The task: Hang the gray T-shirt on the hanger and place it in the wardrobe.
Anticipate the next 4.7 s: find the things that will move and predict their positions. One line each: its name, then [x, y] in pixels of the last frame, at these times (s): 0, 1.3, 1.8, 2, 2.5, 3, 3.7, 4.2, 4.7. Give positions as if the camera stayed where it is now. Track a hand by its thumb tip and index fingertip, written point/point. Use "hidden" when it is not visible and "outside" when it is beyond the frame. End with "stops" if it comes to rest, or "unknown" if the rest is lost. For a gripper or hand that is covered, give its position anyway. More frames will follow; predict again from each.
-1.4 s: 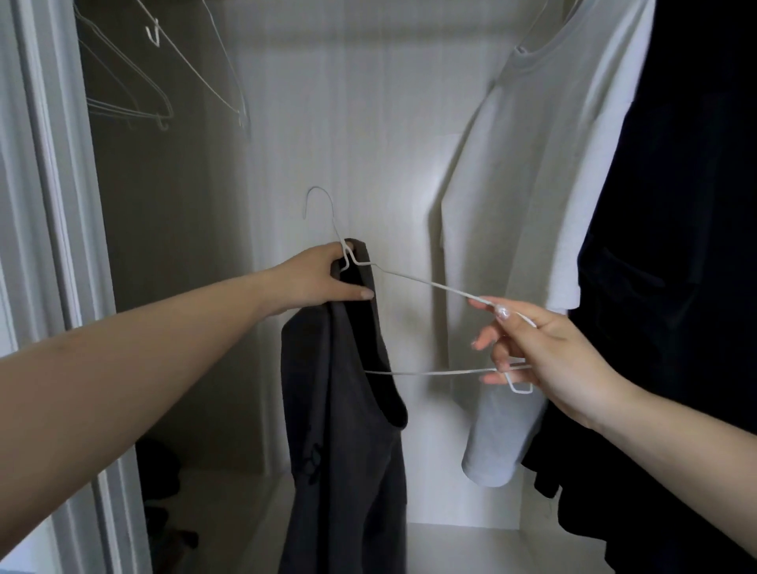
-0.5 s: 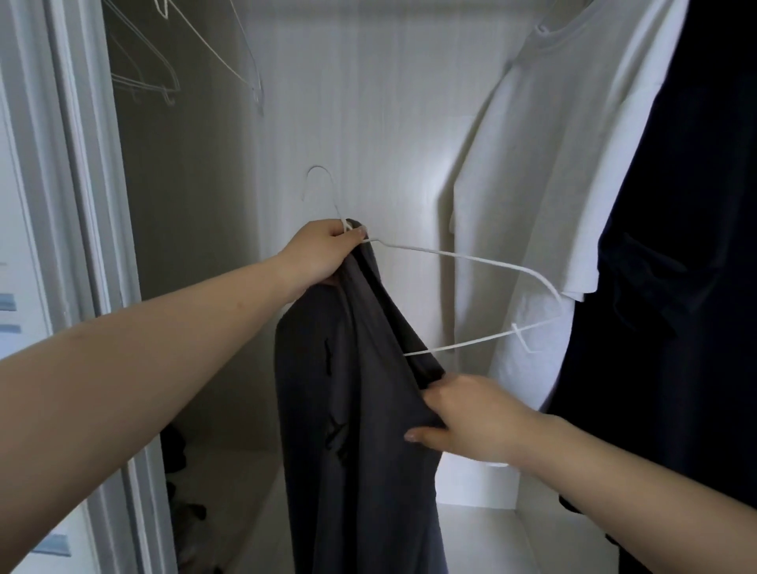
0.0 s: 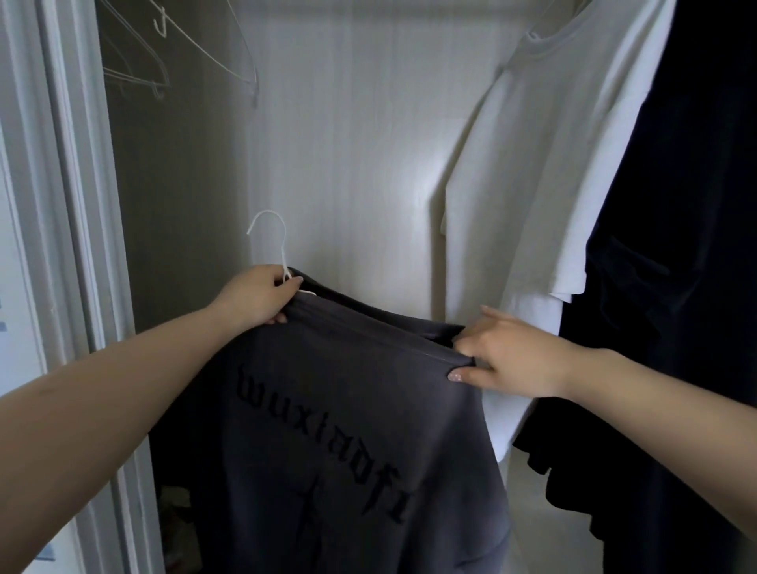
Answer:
dark gray printed T-shirt: [349, 450] [374, 448] [365, 429] [357, 420] [370, 409] [398, 411] [410, 387] [454, 236] [527, 120]
white wire hanger: [287, 284] [379, 277] [381, 252] [360, 232] [368, 232] [415, 207] [428, 178] [477, 19] outside
left hand: [299, 276]/[295, 294] [316, 291]/[296, 305] [312, 257]/[273, 281] [293, 242]/[264, 269] [294, 242]/[272, 266] [292, 230]/[300, 245] [308, 233]/[302, 210] [484, 111]/[453, 103] [571, 18]/outside
right hand: [447, 370]/[466, 366] [480, 323]/[499, 327] [485, 293]/[467, 266] [486, 289]/[485, 301] [525, 265]/[500, 269] [514, 244]/[499, 255] [525, 213]/[513, 230] [511, 70]/[508, 83] outside

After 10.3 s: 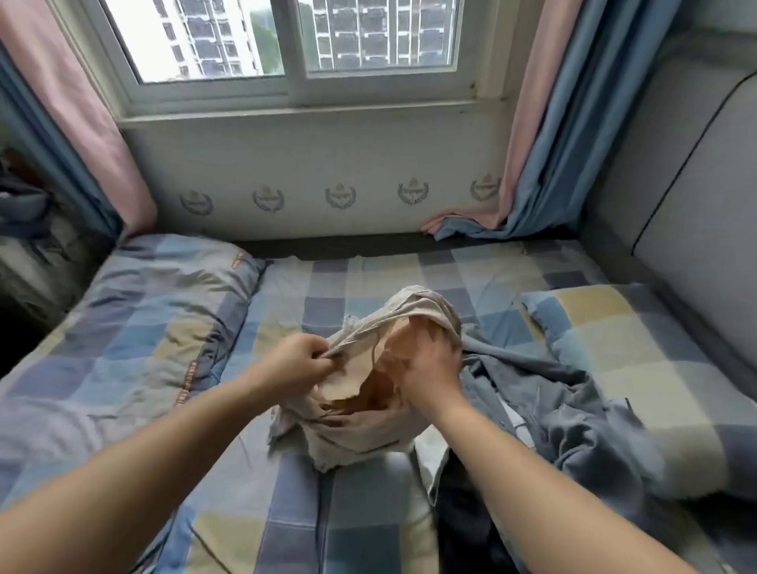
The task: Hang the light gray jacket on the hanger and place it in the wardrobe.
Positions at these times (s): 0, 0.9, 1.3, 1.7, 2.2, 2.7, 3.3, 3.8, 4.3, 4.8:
light gray zip jacket: [361, 391] [557, 368] outside hidden hidden hidden hidden hidden hidden hidden
right hand: [384, 347]/[411, 303] outside unknown

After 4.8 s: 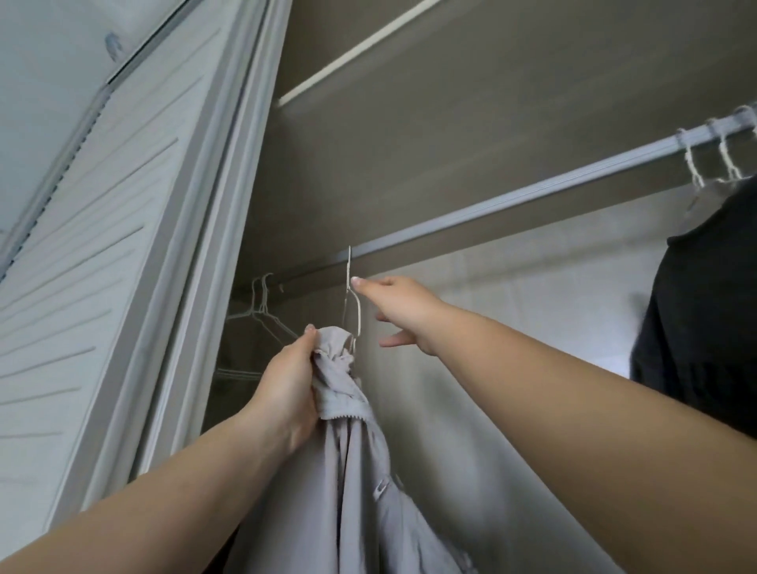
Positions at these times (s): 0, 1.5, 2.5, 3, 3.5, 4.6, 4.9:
light gray zip jacket: [337, 485] outside outside outside outside outside outside
white wire hanger: [352, 310] [474, 515] outside outside outside outside [530, 569]
left hand: [314, 323]/[339, 340] [345, 475]/[362, 477] [360, 511]/[382, 505] [401, 451]/[387, 480] [387, 447]/[380, 478] [467, 517]/[452, 558] [418, 510]/[398, 526]
right hand: [352, 276]/[366, 288] [611, 448]/[574, 461] [670, 538]/[628, 569] outside outside outside outside

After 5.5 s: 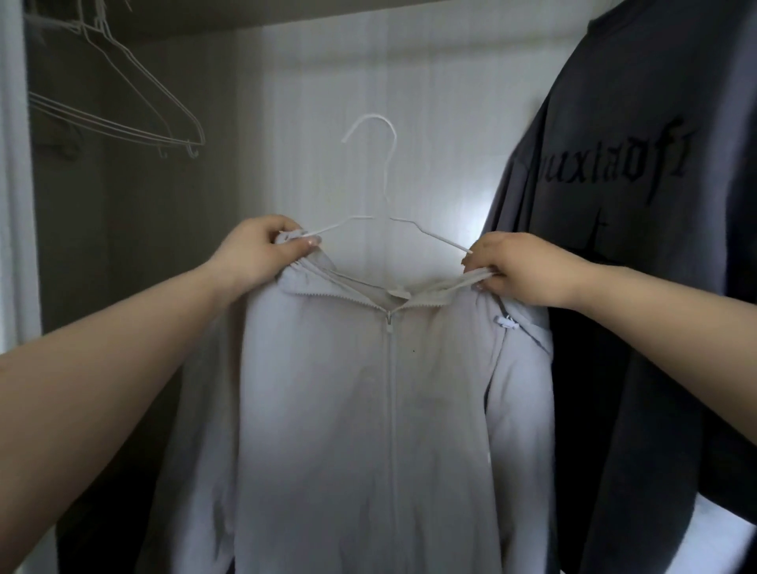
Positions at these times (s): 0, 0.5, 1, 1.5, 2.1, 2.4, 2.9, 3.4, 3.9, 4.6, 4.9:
light gray zip jacket: [378, 432] [364, 420] [374, 398] [380, 389] [388, 352] [458, 263] [562, 173] [602, 141] [587, 179] [601, 314] [601, 314]
white wire hanger: [384, 246] [366, 246] [366, 220] [384, 218] [382, 185] [460, 84] outside outside outside hidden hidden
left hand: [317, 238]/[308, 244] [297, 222]/[264, 251] [303, 210]/[294, 222] [358, 289]/[332, 272] [417, 262]/[399, 256] [444, 179]/[438, 185] [535, 102]/[534, 89] [576, 87]/[584, 76] [593, 189]/[594, 178] [496, 400]/[506, 396] [369, 531]/[383, 527]
right hand: [481, 283]/[465, 282] [485, 263]/[487, 280] [440, 229]/[426, 239] [438, 232]/[426, 241] [425, 196]/[422, 198] [504, 87]/[506, 79] outside outside [662, 18]/outside [507, 410]/[508, 392] [448, 507]/[442, 484]

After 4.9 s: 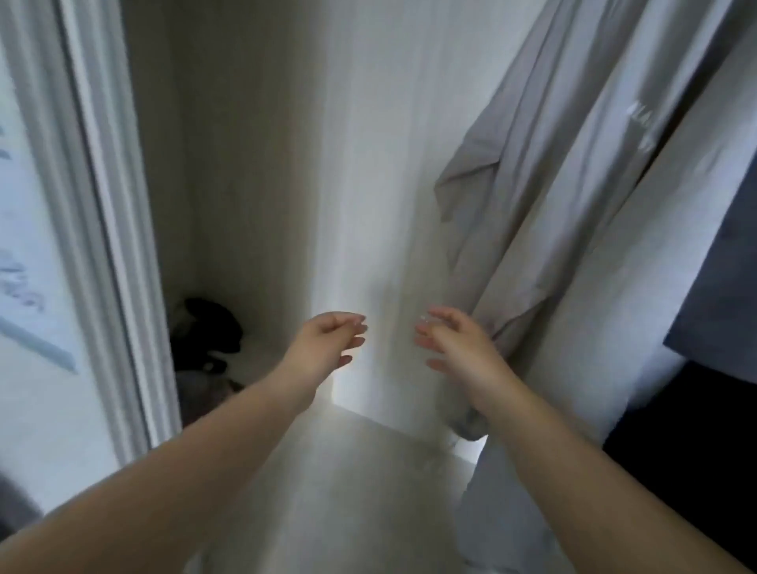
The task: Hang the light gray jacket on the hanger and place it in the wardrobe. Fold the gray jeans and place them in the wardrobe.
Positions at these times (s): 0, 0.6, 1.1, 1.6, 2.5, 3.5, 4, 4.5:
right hand: [420, 322]/[420, 310] outside unknown

